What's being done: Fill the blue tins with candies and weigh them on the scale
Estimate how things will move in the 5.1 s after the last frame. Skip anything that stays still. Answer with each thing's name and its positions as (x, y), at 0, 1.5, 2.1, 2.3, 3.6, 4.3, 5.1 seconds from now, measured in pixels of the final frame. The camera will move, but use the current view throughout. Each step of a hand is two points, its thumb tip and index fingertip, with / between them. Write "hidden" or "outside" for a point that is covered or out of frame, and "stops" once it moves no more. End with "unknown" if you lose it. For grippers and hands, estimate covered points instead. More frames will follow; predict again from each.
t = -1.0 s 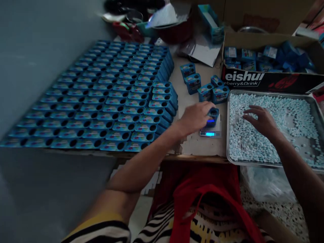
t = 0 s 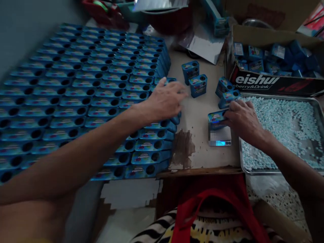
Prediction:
blue candy tin: (218, 120) (222, 126) stops
left hand: (182, 106)/(186, 101) (208, 136)/(203, 118) (207, 135)/(202, 123) (207, 135)/(203, 122) (219, 129)/(216, 117) (209, 134)/(205, 121) (211, 129)/(209, 121)
right hand: (222, 119)/(226, 121) (259, 130)/(262, 129) (230, 123)/(233, 123) (232, 123)/(229, 122) (241, 120)/(244, 121) (229, 127)/(232, 122) (251, 105)/(253, 105)

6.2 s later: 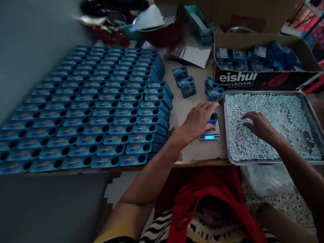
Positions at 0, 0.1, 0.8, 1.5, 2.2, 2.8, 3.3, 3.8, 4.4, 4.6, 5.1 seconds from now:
blue candy tin: (211, 120) (212, 119) (159, 72) (158, 79) stops
blue candy tin: (216, 95) (216, 95) (209, 117) (208, 119) (208, 119) (225, 113) (246, 122) (207, 119) stops
left hand: (212, 122)/(217, 111) (206, 118)/(215, 111) (169, 77)/(164, 71) (163, 127)/(170, 123) (200, 128)/(194, 110) (226, 118)/(222, 109) (248, 127)/(245, 118) (209, 123)/(202, 115) (197, 119)/(190, 110) (196, 118)/(189, 109) (200, 123)/(193, 110)
right hand: (240, 121)/(241, 120) (234, 107)/(232, 104) (214, 118)/(214, 119) (251, 136)/(255, 122) (244, 129)/(247, 129) (232, 111)/(236, 111) (255, 123)/(255, 119) (253, 126)/(255, 124) (227, 107)/(229, 109) (228, 104)/(229, 108) (214, 114)/(220, 117)

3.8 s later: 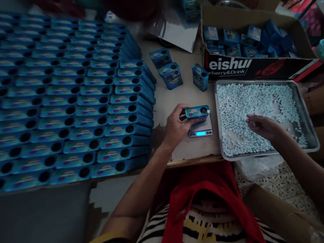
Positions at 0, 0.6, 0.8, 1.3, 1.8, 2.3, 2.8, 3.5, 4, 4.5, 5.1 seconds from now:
blue candy tin: (196, 114) (194, 115) (194, 115) (194, 115) (194, 115) (192, 115) (160, 106) (133, 38) (134, 58) stops
blue candy tin: (200, 77) (200, 77) (200, 77) (200, 77) (200, 77) (200, 77) (201, 82) (203, 88) (198, 118) stops
left hand: (199, 119)/(190, 110) (184, 116)/(175, 105) (183, 114)/(174, 104) (189, 119)/(179, 104) (194, 123)/(183, 105) (198, 123)/(193, 109) (174, 111)/(164, 97) (137, 40)/(132, 24) (142, 62)/(139, 51) (166, 173)/(183, 171) (177, 152)/(183, 147)
right hand: (246, 119)/(247, 117) (218, 101)/(221, 102) (219, 97)/(221, 101) (204, 110)/(212, 113) (207, 107)/(213, 110) (196, 108)/(198, 113) unknown

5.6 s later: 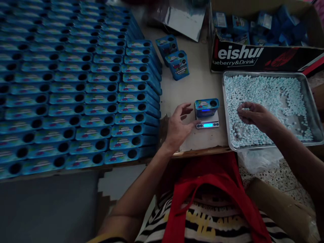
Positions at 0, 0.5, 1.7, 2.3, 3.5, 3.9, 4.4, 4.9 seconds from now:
blue candy tin: (207, 107) (207, 107) (207, 107) (207, 107) (230, 98) (217, 103) (206, 108) (206, 108)
left hand: (200, 119)/(190, 105) (193, 120)/(185, 106) (202, 100)/(195, 100) (199, 102)/(195, 102) (227, 109)/(233, 107) (217, 106)/(213, 97) (195, 113)/(183, 94) (190, 134)/(188, 125)
right hand: (235, 111)/(239, 112) (211, 103)/(211, 104) (253, 117)/(256, 114) (257, 116)/(258, 113) (240, 93)/(229, 101) (238, 101)/(231, 105) (241, 111)/(243, 109) (241, 119)/(240, 117)

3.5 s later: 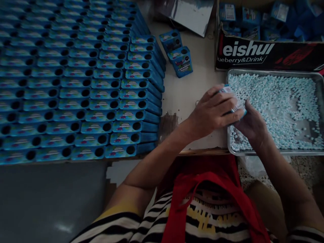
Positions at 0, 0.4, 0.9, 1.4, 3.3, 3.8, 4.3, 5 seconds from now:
blue candy tin: (232, 100) (218, 104) (206, 109) (206, 109) hidden hidden hidden hidden
blue candy tin: (171, 41) (171, 41) (171, 41) (171, 41) outside (205, 115) (206, 111) (206, 111)
left hand: (228, 111)/(235, 110) (218, 107)/(215, 98) (194, 114)/(183, 94) (190, 134)/(188, 125) (183, 145)/(190, 145) (178, 139)/(184, 139) (178, 138)/(183, 136) (179, 136)/(183, 134)
right hand: (244, 95)/(232, 102) (242, 102)/(234, 107) (245, 113)/(247, 112) (244, 121)/(243, 119) outside (205, 120)/(203, 105) (237, 120)/(243, 104) (278, 100)/(275, 102)

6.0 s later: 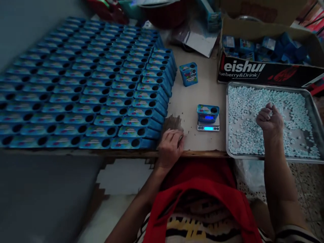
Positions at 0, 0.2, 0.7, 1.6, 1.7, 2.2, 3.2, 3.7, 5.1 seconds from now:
left hand: (183, 137)/(184, 135) (184, 137)/(184, 135) (195, 112)/(189, 105) (193, 101)/(192, 101) (193, 101)/(192, 101) (193, 99)/(192, 100) (185, 97)/(188, 100) (186, 97)/(184, 98) (188, 96)/(186, 98)
right hand: (270, 104)/(269, 105) (267, 105)/(267, 104) (241, 111)/(243, 111) (211, 115)/(211, 110) (209, 115)/(212, 110) (243, 111)/(246, 109) (222, 94)/(223, 94) unknown

